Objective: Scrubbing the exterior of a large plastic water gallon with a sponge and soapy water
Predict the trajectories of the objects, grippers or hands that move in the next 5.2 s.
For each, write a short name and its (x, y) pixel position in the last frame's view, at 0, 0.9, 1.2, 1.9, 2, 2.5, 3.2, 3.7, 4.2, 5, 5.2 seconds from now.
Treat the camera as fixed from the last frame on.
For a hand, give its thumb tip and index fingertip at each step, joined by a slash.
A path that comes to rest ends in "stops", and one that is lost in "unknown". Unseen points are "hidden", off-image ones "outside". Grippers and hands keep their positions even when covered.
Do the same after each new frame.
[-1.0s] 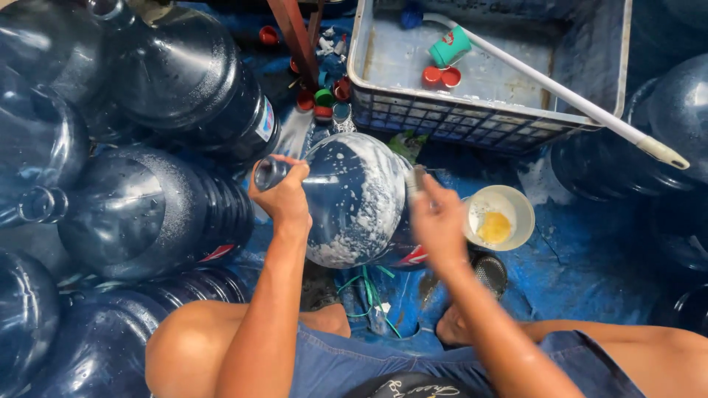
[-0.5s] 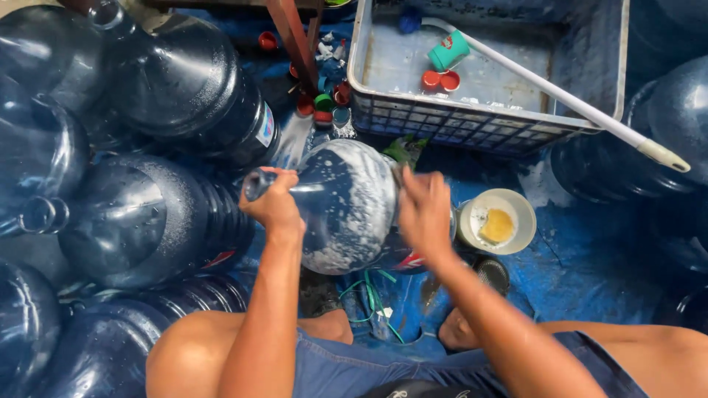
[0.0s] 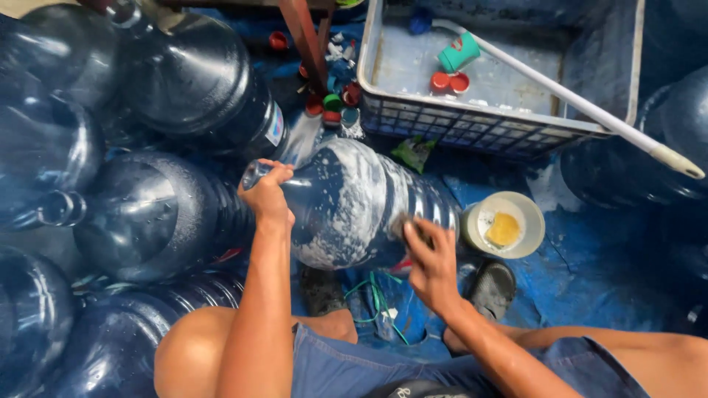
soapy blue water gallon jug: (354, 206) (354, 205) (357, 206) (356, 206) (359, 206) (359, 205) (358, 219) (359, 211) (368, 217) (355, 222) (357, 224)
small dark scrubbing sponge: (407, 228) (390, 228) (406, 221) (440, 225) (433, 226) (404, 237) (426, 206) (423, 229) (494, 223) (413, 212) (404, 187)
left hand: (293, 174)/(274, 168) (278, 175)/(261, 179) (283, 175)/(265, 179) (286, 176)/(265, 181) (292, 176)/(268, 179) (291, 172)/(271, 174) (308, 189)/(286, 179) (302, 183)/(282, 172) (312, 193)/(292, 155) (291, 179)/(269, 174) (291, 177)/(272, 172)
right hand: (408, 246)/(400, 227) (387, 247)/(392, 225) (392, 237)/(407, 214) (428, 242)/(442, 223) (423, 242)/(435, 221) (394, 258)/(404, 231) (424, 220)/(428, 200) (420, 249)/(424, 223) (495, 229)/(502, 228) (411, 227)/(416, 206) (403, 200)/(401, 184)

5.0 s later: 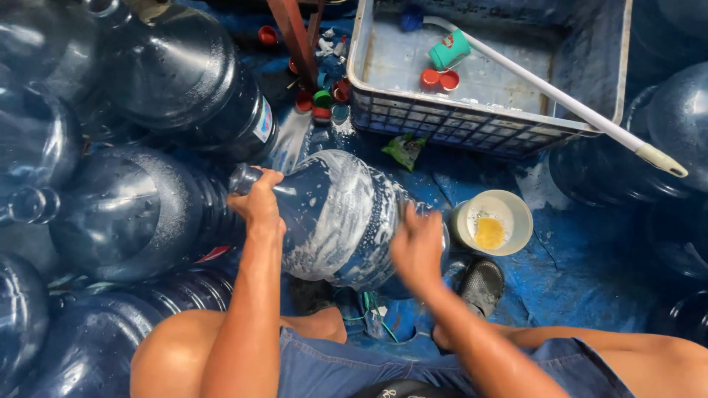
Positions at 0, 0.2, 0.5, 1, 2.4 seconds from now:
small dark scrubbing sponge: (406, 211) (398, 185) (406, 219) (416, 232) (417, 214)
left hand: (281, 175)/(259, 170) (282, 174)/(262, 168) (287, 181)/(268, 175) (299, 193)/(273, 174) (302, 190)/(282, 178)
right hand: (403, 226)/(409, 204) (395, 198)/(394, 182) (404, 237)/(410, 215) (409, 256)/(418, 231) (420, 232)/(422, 212)

